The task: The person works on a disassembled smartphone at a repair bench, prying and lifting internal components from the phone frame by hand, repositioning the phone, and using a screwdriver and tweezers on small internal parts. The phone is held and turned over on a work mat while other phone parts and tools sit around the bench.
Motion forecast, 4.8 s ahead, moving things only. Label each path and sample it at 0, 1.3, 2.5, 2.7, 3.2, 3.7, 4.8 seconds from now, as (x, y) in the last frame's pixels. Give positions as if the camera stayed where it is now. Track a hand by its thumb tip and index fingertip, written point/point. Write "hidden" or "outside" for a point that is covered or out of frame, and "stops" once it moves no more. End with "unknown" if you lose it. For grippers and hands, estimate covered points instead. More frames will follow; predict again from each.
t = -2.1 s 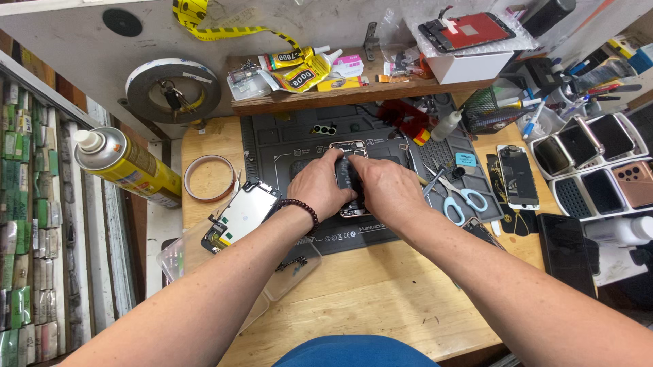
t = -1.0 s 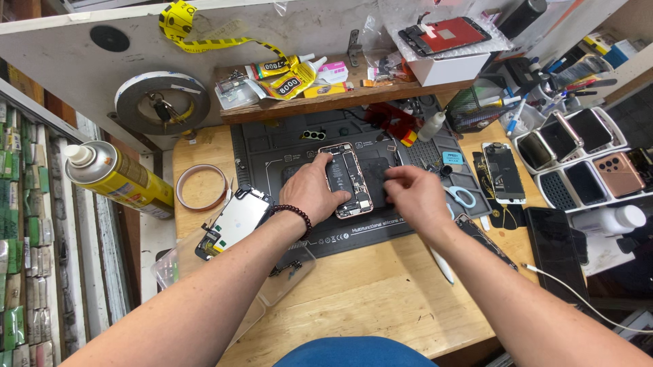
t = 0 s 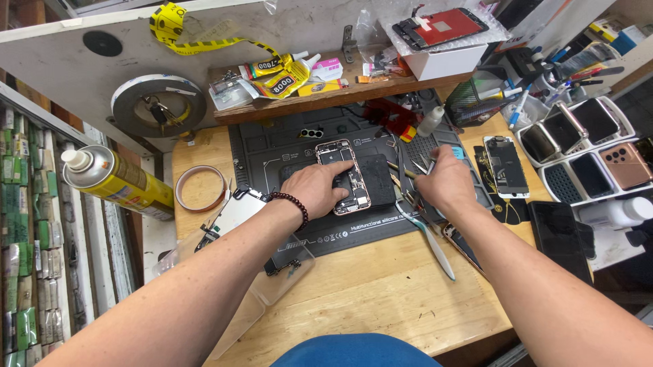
slim gray precision screwdriver: (431, 167) (369, 167) hidden hidden (354, 162) (357, 161) (407, 164)
left hand: (346, 195)/(350, 163) (347, 195)/(352, 161) (350, 192)/(352, 163) (349, 188)/(352, 163) (349, 194)/(354, 161) (349, 193)/(353, 161) (349, 191)/(348, 191)
right hand: (418, 177)/(436, 151) (369, 174)/(368, 164) (354, 167)/(355, 159) (342, 181)/(348, 165) (364, 168)/(351, 154) (363, 156)/(356, 147) (409, 153)/(415, 135)

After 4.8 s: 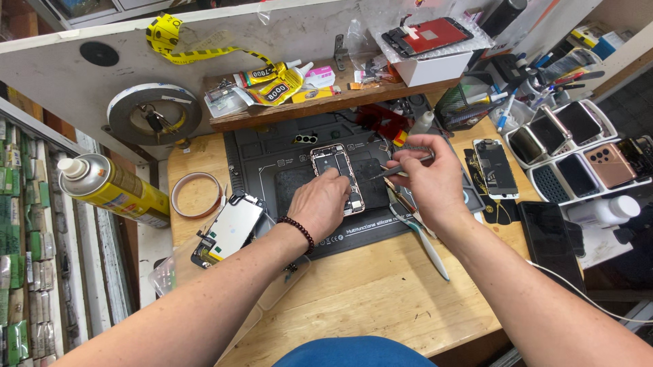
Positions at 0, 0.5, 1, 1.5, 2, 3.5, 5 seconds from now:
slim gray precision screwdriver: (400, 167) (414, 170) (421, 171) (408, 176) stops
left hand: (344, 195)/(343, 195) (336, 201)/(338, 187) (334, 197)/(335, 200) (268, 161)/(265, 154) (246, 179)/(254, 167) (332, 220)/(319, 169) (335, 221)/(329, 173)
right hand: (401, 157)/(406, 139) (415, 160)/(421, 139) (420, 159)/(431, 137) (398, 186)/(404, 158) (409, 183)/(410, 173) (405, 187)/(408, 179) (355, 193)/(352, 185)

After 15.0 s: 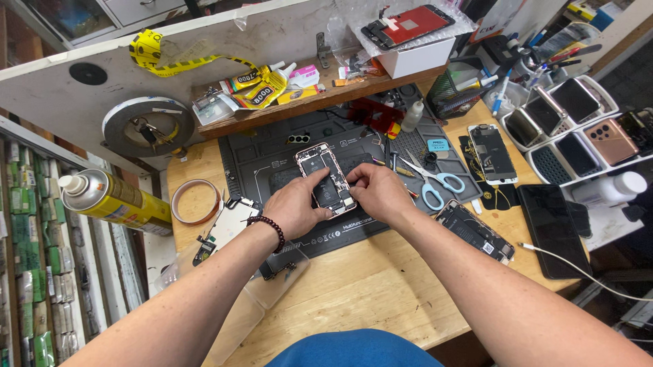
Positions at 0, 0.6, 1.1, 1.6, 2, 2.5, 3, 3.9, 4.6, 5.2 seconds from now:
opened smartphone frame with battery: (325, 180) (330, 178) (318, 183) (313, 189) (323, 186) (327, 186) (326, 185) (332, 171) (329, 176) (326, 177)
left hand: (331, 219)/(326, 169) (335, 216)/(331, 166) (322, 218)/(318, 171) (293, 177)/(282, 171) (304, 168)/(302, 158) (307, 168)/(307, 159) (305, 165)/(307, 160) (324, 162)/(324, 159) (330, 151)/(327, 150) (328, 144)/(323, 145)
right hand: (351, 192)/(349, 183) (357, 188)/(355, 180) (344, 195)/(343, 183) (342, 199)/(340, 188) (348, 204)/(348, 188) (352, 203)/(351, 188) (350, 201)/(352, 186) (343, 175)/(340, 176) (344, 168)/(337, 177) (341, 171)/(336, 181)

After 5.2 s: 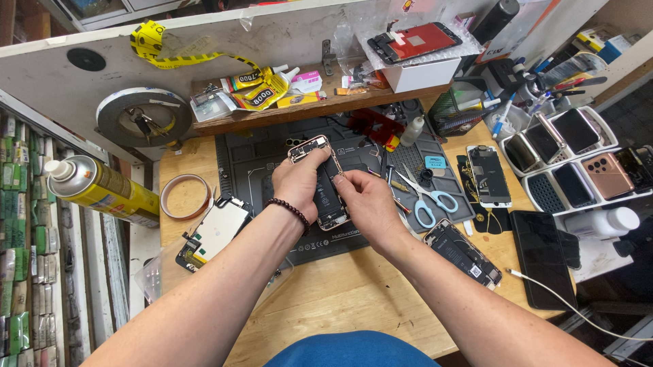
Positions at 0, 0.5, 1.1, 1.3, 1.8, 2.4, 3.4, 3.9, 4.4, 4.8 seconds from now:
left hand: (326, 150)/(321, 150) (326, 147)/(324, 148) (326, 151)/(326, 149) (325, 153)/(325, 152) (326, 158)/(324, 156) (315, 170)/(317, 169) (319, 173)/(320, 167) (318, 180)/(305, 154) (324, 201)/(331, 186) (334, 199)/(331, 185)
right hand: (336, 178)/(331, 187) (341, 174)/(337, 183) (352, 168)/(337, 185) (352, 171)/(336, 188) (351, 175)/(337, 191) (339, 185)/(330, 200) (345, 187)/(336, 196) (365, 190)/(367, 185) (363, 191)/(365, 185) (404, 178)/(404, 174)

